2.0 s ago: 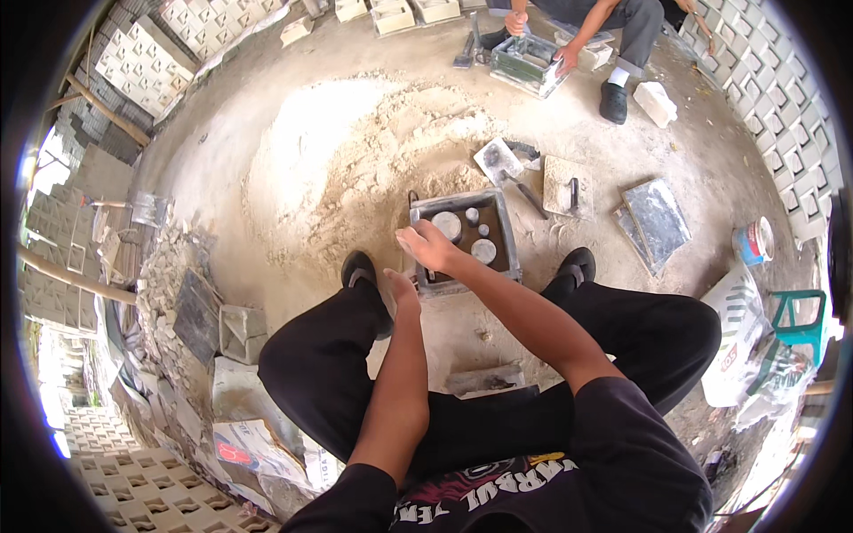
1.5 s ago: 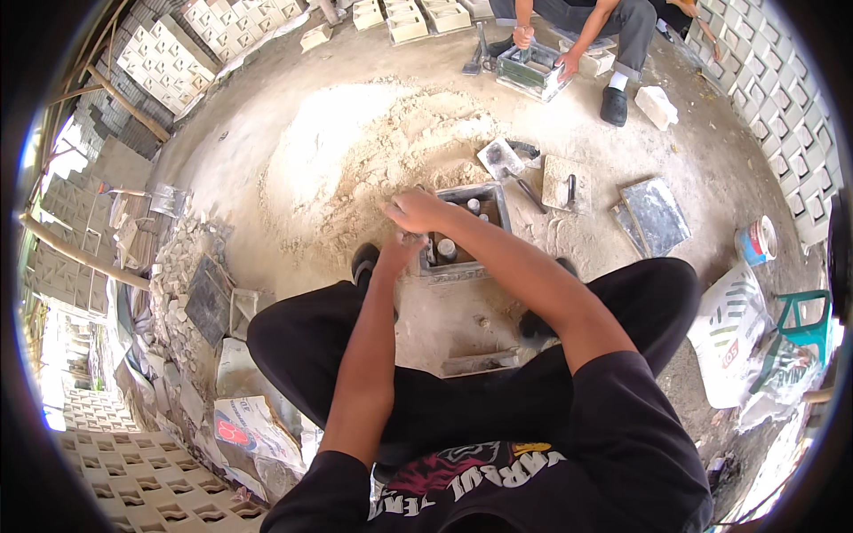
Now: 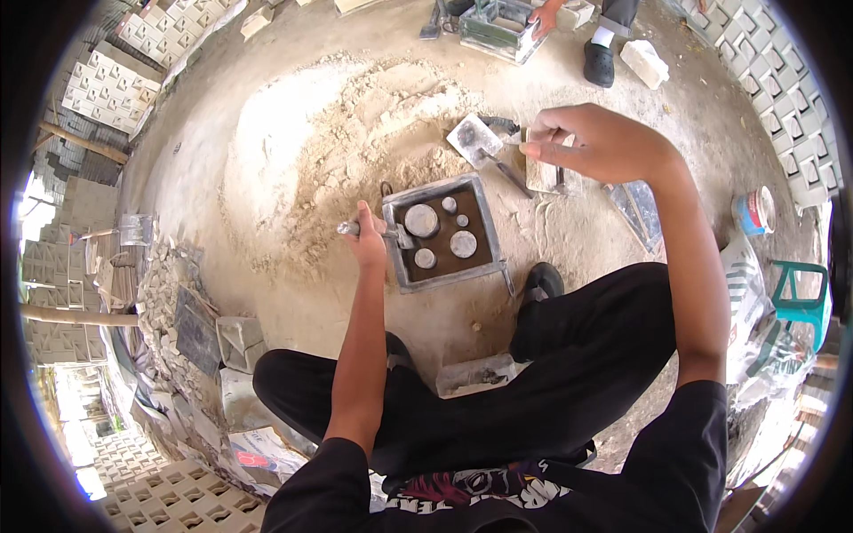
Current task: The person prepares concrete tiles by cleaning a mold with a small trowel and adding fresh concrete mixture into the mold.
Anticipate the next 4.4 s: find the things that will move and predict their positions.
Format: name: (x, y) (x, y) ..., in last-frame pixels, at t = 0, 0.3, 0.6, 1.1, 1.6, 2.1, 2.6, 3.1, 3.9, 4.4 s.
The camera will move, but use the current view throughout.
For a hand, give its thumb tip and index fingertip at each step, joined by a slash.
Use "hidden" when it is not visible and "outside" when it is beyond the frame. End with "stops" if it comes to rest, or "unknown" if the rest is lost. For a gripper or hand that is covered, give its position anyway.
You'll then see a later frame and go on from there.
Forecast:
small metal tamping tool: (375, 233) (379, 219) (380, 228) (378, 248) (383, 263) (385, 260) (386, 262) (395, 259) (407, 243) (406, 248)
left hand: (363, 202)/(371, 227) (371, 191)/(374, 212) (375, 195)/(377, 219) (370, 217)/(371, 242) (376, 229)/(378, 253) (373, 232)/(378, 255) (378, 232)/(384, 256) (404, 230)/(403, 250) (374, 207)/(356, 203) (350, 232)/(334, 230)
right hand: (533, 152)/(548, 148) (526, 151)/(541, 146) (525, 151)/(539, 142) (520, 155)/(533, 144) (518, 160)/(538, 151) (515, 158)/(537, 151) (515, 160)/(533, 155) (462, 200)/(470, 181) (383, 220)/(394, 238) (391, 219)/(400, 239)

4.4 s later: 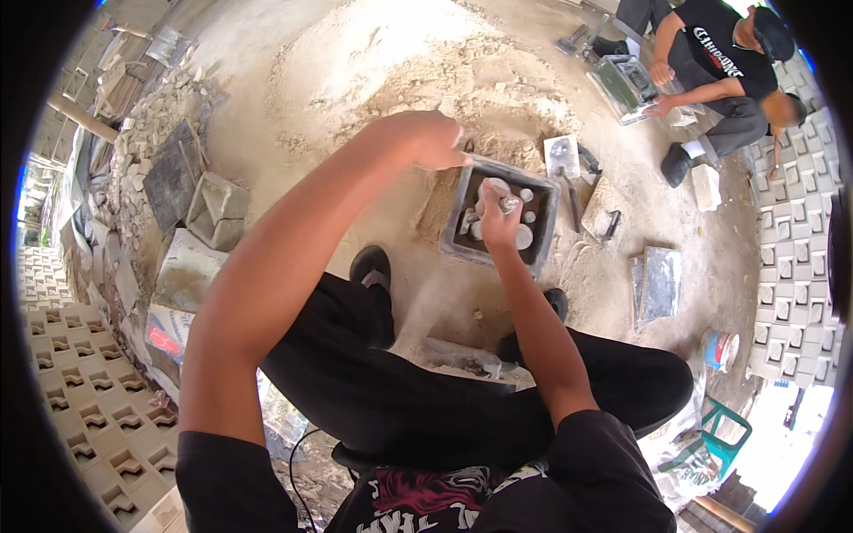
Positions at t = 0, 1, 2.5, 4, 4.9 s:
small metal tamping tool: (488, 213) (488, 158) (493, 210) (489, 192) (484, 164)
left hand: (467, 167)/(440, 154) (449, 158)/(432, 144) (475, 164)/(455, 150) (466, 156)/(448, 142) (463, 154)/(442, 141)
right hand: (490, 179)/(488, 202) (490, 121)/(486, 142) (486, 175)/(482, 192) (484, 155)/(479, 175) (488, 126)/(485, 144)

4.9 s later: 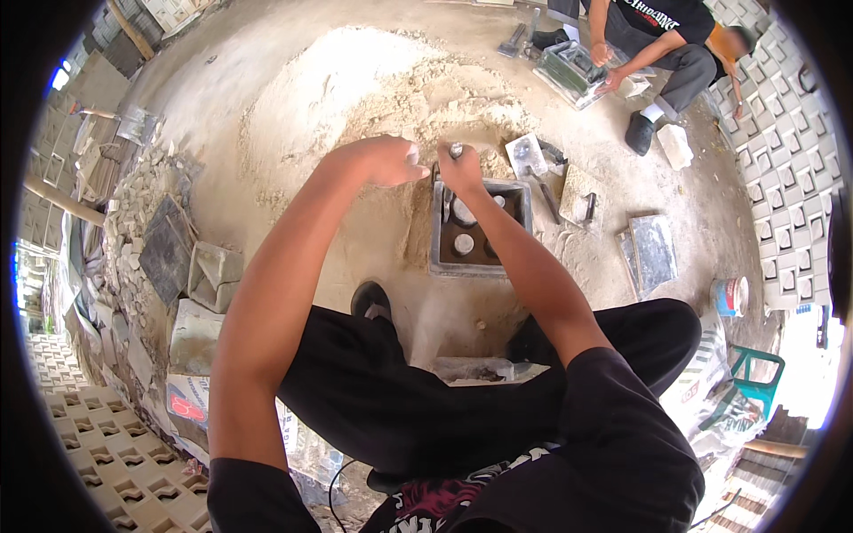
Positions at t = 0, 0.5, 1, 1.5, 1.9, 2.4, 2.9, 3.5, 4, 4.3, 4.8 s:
small metal tamping tool: (450, 179) (453, 165) (450, 182) (457, 198) (461, 226) (457, 233) (460, 236) (463, 239) (484, 240) (498, 243) (508, 240)
left hand: (425, 174)/(405, 167) (416, 175)/(397, 170) (418, 183)/(400, 177) (423, 179)/(406, 174) (434, 186)/(413, 179) (431, 180)/(412, 174) (435, 179)/(415, 172) (429, 183)/(410, 177) (440, 203)/(422, 191) (466, 192)/(444, 184) (478, 191)/(458, 181)
right hand: (445, 143)/(447, 160) (449, 137)/(451, 153) (447, 155)/(448, 171) (450, 169)/(451, 184) (449, 191)/(451, 211) (442, 202)/(445, 223) (440, 206)/(440, 218) (441, 233)/(440, 233) (468, 229)/(467, 233) (485, 232)/(481, 238) (502, 216)/(493, 225)

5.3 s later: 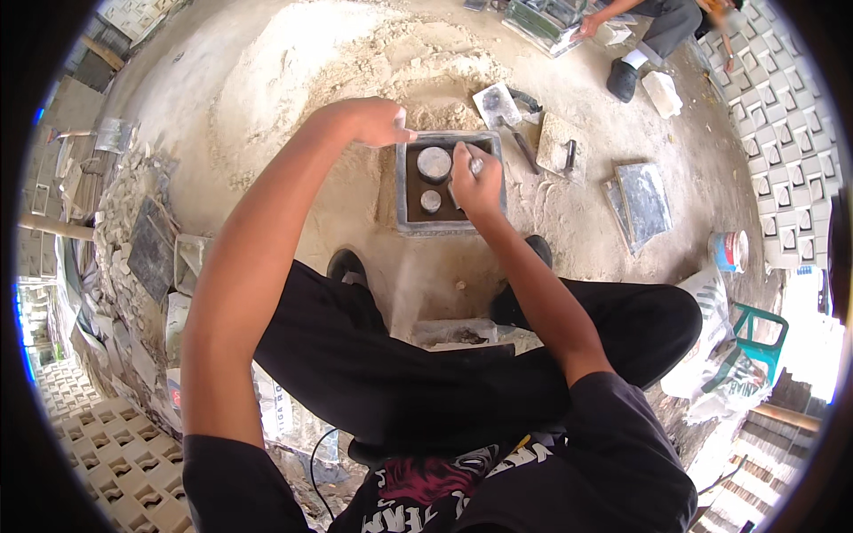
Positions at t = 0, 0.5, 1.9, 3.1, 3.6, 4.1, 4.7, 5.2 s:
small metal tamping tool: (465, 180) (454, 180) (421, 155) (413, 153) (417, 159) (422, 183) (417, 192) (446, 189)
left hand: (414, 138)/(395, 131) (408, 130)/(389, 127) (386, 124)/(370, 119) (359, 127)/(344, 124) (366, 134)/(350, 133) stops
right hand: (454, 149)/(451, 159) (437, 164)/(439, 173) (402, 117)/(417, 142) (401, 129)/(397, 137) (390, 139)/(397, 152) (394, 168)/(402, 172) (390, 189)/(394, 188) (427, 175)/(429, 179)

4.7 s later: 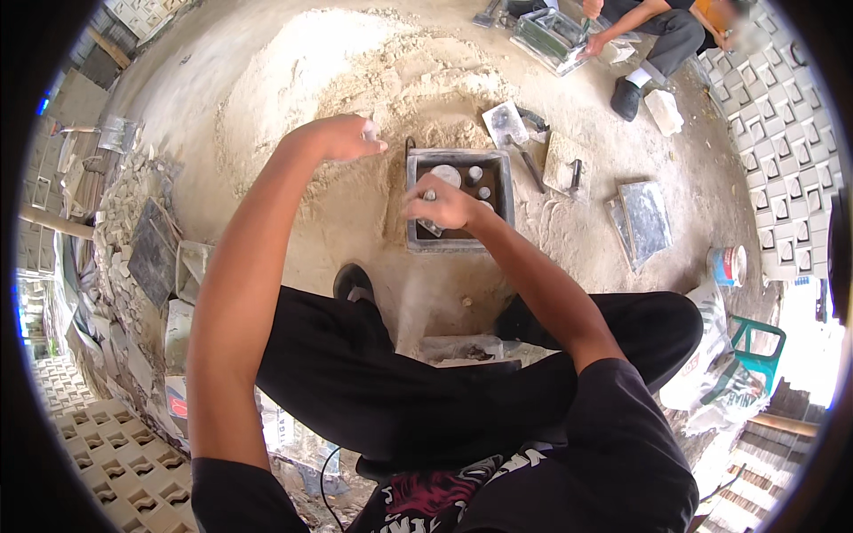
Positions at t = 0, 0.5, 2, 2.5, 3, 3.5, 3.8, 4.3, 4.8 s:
small metal tamping tool: (429, 212) (458, 209) (453, 178) (485, 177) (505, 179) (497, 172) (484, 163) (477, 152) (479, 160)
right hand: (402, 208)/(406, 206) (441, 195)/(441, 199) (430, 169)/(436, 175) (469, 155)/(471, 156) (489, 156)/(490, 157) (484, 145)/(480, 155) (483, 130)/(479, 144) (468, 107)/(466, 122) (478, 118)/(474, 139)

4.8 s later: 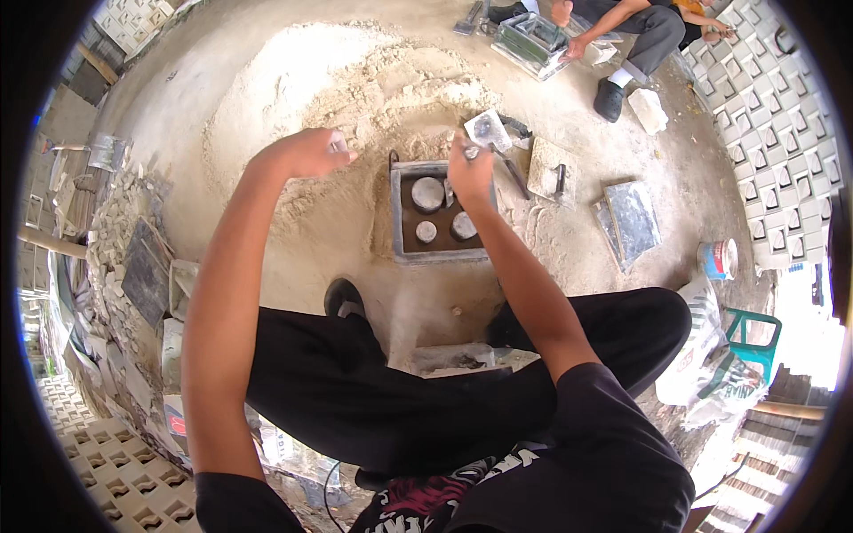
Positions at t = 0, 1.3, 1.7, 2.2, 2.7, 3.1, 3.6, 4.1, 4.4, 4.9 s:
small metal tamping tool: (460, 173) (451, 206) (452, 217) (461, 209) (427, 205) (414, 193) (404, 186) (452, 192) (475, 191) (472, 181)
left hand: (351, 160)/(335, 161) (361, 153)/(348, 151) (363, 154)/(347, 154) (384, 173)/(367, 170) (382, 166)/(365, 161) (369, 166)/(354, 163) (362, 168)/(348, 163) (360, 169)/(345, 167) (367, 164)/(351, 161) (378, 152)/(362, 150)
right hand: (457, 131)/(454, 153) (441, 167)/(441, 193) (444, 177)/(441, 201) (449, 168)/(449, 198) (398, 189)/(404, 193) (392, 165)/(397, 176) (381, 165)/(388, 175) (436, 171)/(441, 181) (466, 150)/(468, 176) (470, 132)/(468, 156)

